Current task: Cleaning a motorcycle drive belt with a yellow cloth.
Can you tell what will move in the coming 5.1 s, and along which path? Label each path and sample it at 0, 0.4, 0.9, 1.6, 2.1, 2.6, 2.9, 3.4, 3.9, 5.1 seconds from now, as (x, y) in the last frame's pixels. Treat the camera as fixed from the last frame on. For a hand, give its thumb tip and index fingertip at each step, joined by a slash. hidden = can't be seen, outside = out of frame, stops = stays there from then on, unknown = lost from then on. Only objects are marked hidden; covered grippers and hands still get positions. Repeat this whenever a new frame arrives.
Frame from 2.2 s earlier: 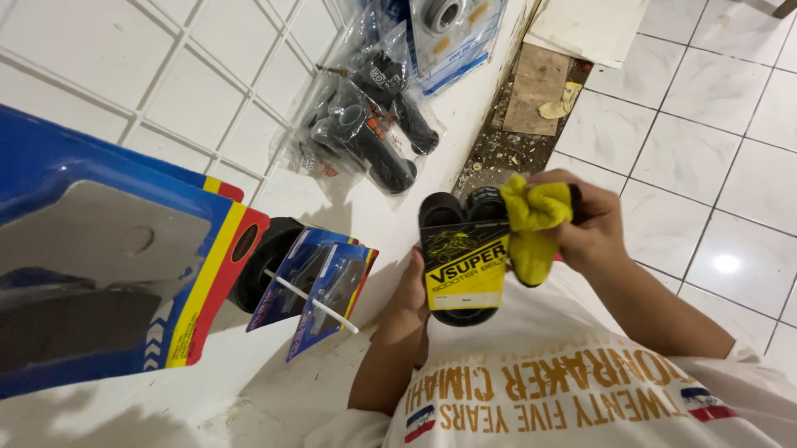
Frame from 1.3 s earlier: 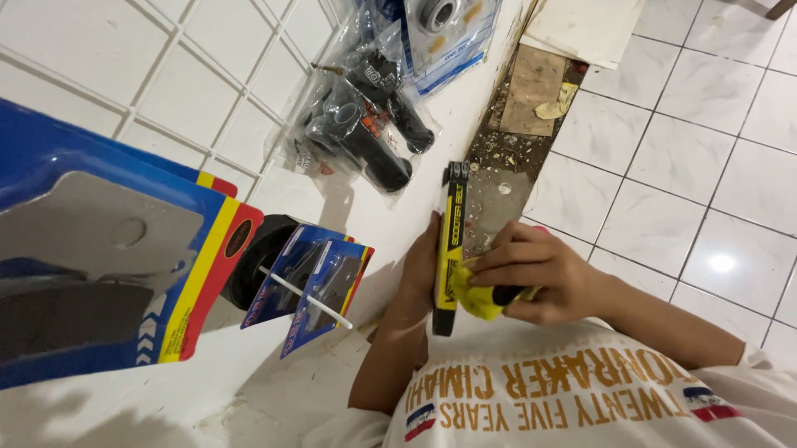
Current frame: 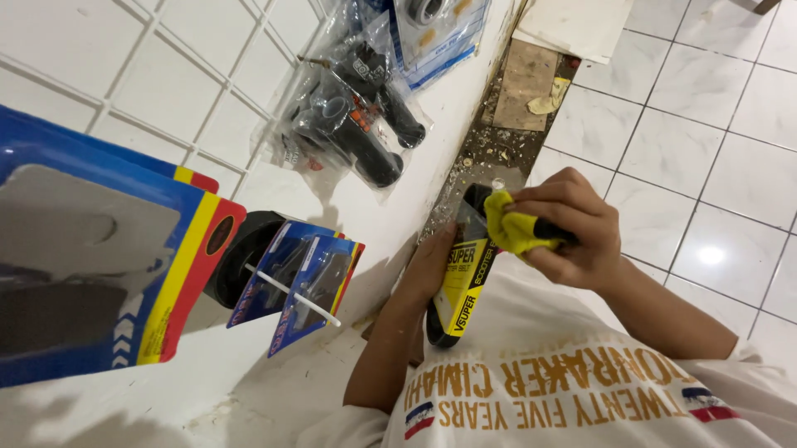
black scooter belt in yellow sleeve: (463, 268) (458, 258) (458, 251) (448, 236) (447, 238) (448, 236) (445, 233) (441, 228) (421, 217) (446, 219)
yellow cloth with black trim: (518, 225) (492, 230) (490, 233) (476, 314) (483, 251) (476, 283) (477, 263) (462, 297) (447, 298) (492, 250)
left hand: (451, 227)/(475, 241) (443, 217)/(470, 229) (440, 212)/(470, 222) (425, 205)/(458, 203) (428, 208)/(456, 216) (427, 209)/(455, 213) (423, 208)/(454, 207) (418, 205)/(452, 204) (403, 208)/(429, 215) (423, 211)/(450, 201)
right hand: (527, 243)/(518, 203) (500, 258)/(487, 225) (499, 264)/(479, 233) (494, 327)/(461, 295) (490, 278)/(468, 246) (488, 298)/(462, 262) (488, 289)/(464, 257) (479, 304)/(453, 280) (462, 313)/(439, 303) (497, 256)/(477, 226)

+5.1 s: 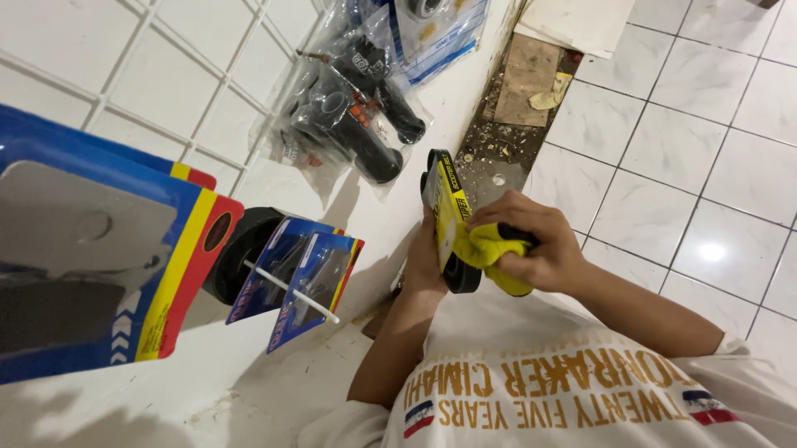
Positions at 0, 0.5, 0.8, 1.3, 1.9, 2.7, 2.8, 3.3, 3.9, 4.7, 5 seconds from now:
black scooter belt in yellow sleeve: (450, 218) (440, 214) (439, 214) (448, 215) (440, 210) (434, 211) (434, 213) (436, 213) (439, 210) (459, 235) (476, 256)
yellow cloth with black trim: (496, 251) (463, 272) (464, 276) (453, 283) (471, 264) (461, 281) (459, 283) (444, 291) (475, 288) (491, 274) (521, 221)
left hand: (425, 210)/(453, 200) (412, 208)/(444, 200) (414, 210)/(444, 205) (426, 214)/(460, 214) (414, 209)/(449, 198) (406, 212)/(436, 202) (405, 214)/(435, 206) (414, 215)/(447, 216) (410, 208)/(443, 199) (431, 215)/(461, 206) (450, 223)/(468, 218)
right hand: (501, 257)/(481, 226) (473, 279)/(462, 260) (477, 301)/(459, 276) (466, 289)/(444, 276) (478, 275)/(469, 247) (473, 292)/(455, 272) (471, 294)/(452, 276) (470, 298)/(440, 284) (484, 296)/(470, 270) (492, 288)/(479, 259) (523, 233)/(519, 198)

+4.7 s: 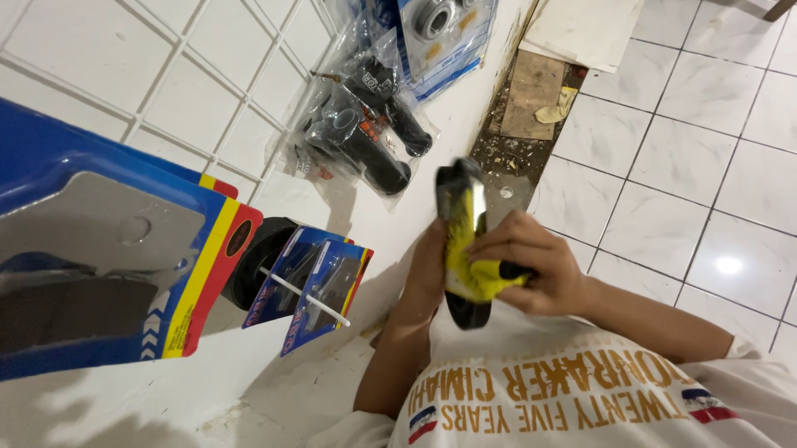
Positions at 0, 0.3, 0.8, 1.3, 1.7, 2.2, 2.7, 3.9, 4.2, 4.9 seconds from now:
black scooter belt in yellow sleeve: (462, 240) (479, 262) (458, 245) (470, 276) (474, 277) (480, 286) (487, 308) (486, 292) (492, 276) (465, 216)
yellow cloth with black trim: (491, 274) (520, 222) (470, 295) (499, 260) (537, 255) (533, 255) (534, 246) (528, 237) (527, 228) (493, 261)
left hand: (435, 219)/(465, 212) (454, 229)/(471, 225) (436, 222)/(463, 224) (455, 233)/(479, 241) (460, 245)/(467, 235) (469, 252)/(483, 246) (486, 265)/(495, 260) (478, 254)/(490, 241) (457, 233)/(469, 219) (451, 239)/(471, 230)
right hand: (492, 287)/(479, 259) (522, 234)/(518, 200) (485, 308)/(470, 274) (489, 271)/(494, 245) (538, 253)/(514, 222) (537, 264)/(516, 237) (523, 233)/(502, 217) (502, 217)/(472, 223) (505, 211)/(474, 213) (516, 271)/(476, 246)

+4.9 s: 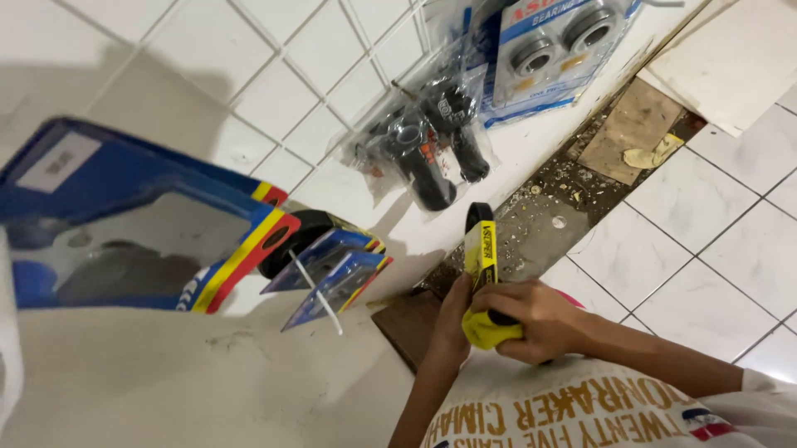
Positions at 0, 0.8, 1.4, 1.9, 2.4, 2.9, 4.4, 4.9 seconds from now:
black scooter belt in yellow sleeve: (482, 261) (468, 317) (496, 340) (497, 339) (497, 346) (509, 312) (502, 332) (515, 345)
yellow cloth with black trim: (488, 326) (559, 324) (533, 330) (541, 331) (528, 344) outside (546, 298) (571, 314)
left hand: (461, 278)/(483, 275) (452, 290)/(481, 287) (474, 303)/(496, 299) (473, 306)/(489, 298) (479, 307)/(497, 300) (483, 293)/(504, 290) (486, 299)/(498, 291) (496, 309)/(503, 295)
right hand: (505, 342)/(478, 307) (567, 291)/(517, 273) (521, 354)/(535, 311) (543, 344)/(552, 297) (539, 371)/(537, 341) outside (545, 320)/(559, 288) (576, 335)/(583, 302)

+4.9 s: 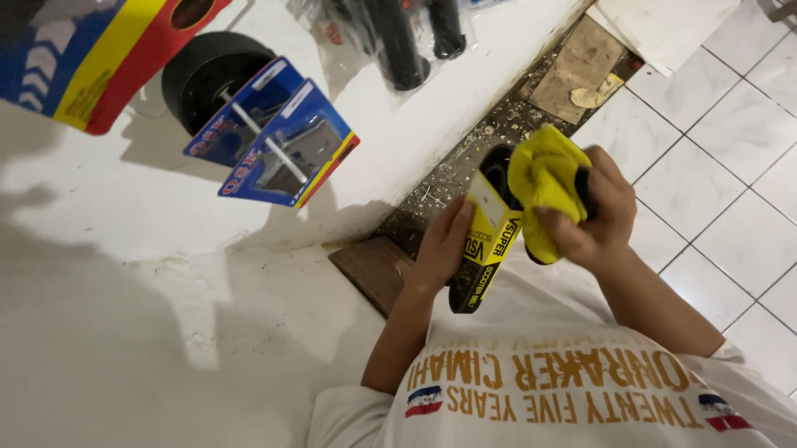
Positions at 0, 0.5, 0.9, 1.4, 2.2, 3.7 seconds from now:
black scooter belt in yellow sleeve: (487, 230) (525, 290) (506, 232) (454, 242) (382, 308) outside
yellow cloth with black trim: (548, 187) (515, 216) (622, 191) (567, 216) (491, 285) (414, 145)
left hand: (466, 208)/(472, 200) (498, 256)/(502, 248) (476, 211)/(473, 218) (437, 234)/(442, 217) (392, 266)/(388, 230) (373, 251)/(371, 210)
right hand: (552, 208)/(561, 173) (534, 226)/(520, 216) (634, 186)/(623, 166) (583, 205)/(569, 161) (465, 264)/(450, 249) (369, 58)/(349, 63)

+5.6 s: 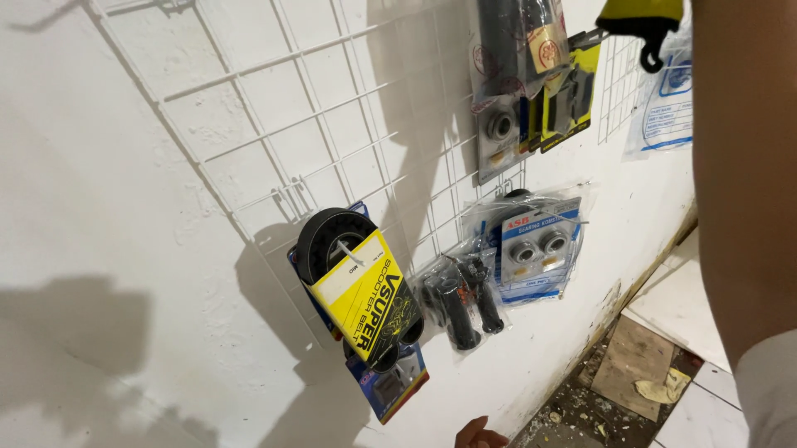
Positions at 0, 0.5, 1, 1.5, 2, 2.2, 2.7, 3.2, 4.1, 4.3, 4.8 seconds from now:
yellow cloth with black trim: hidden hidden hidden (690, 293) outside outside (611, 421) outside (537, 439) (545, 422) (569, 411)
black scooter belt in yellow sleeve: hidden hidden hidden (630, 194) (500, 435) (503, 429) (515, 424) (518, 415) (493, 428) (496, 428) (508, 431)

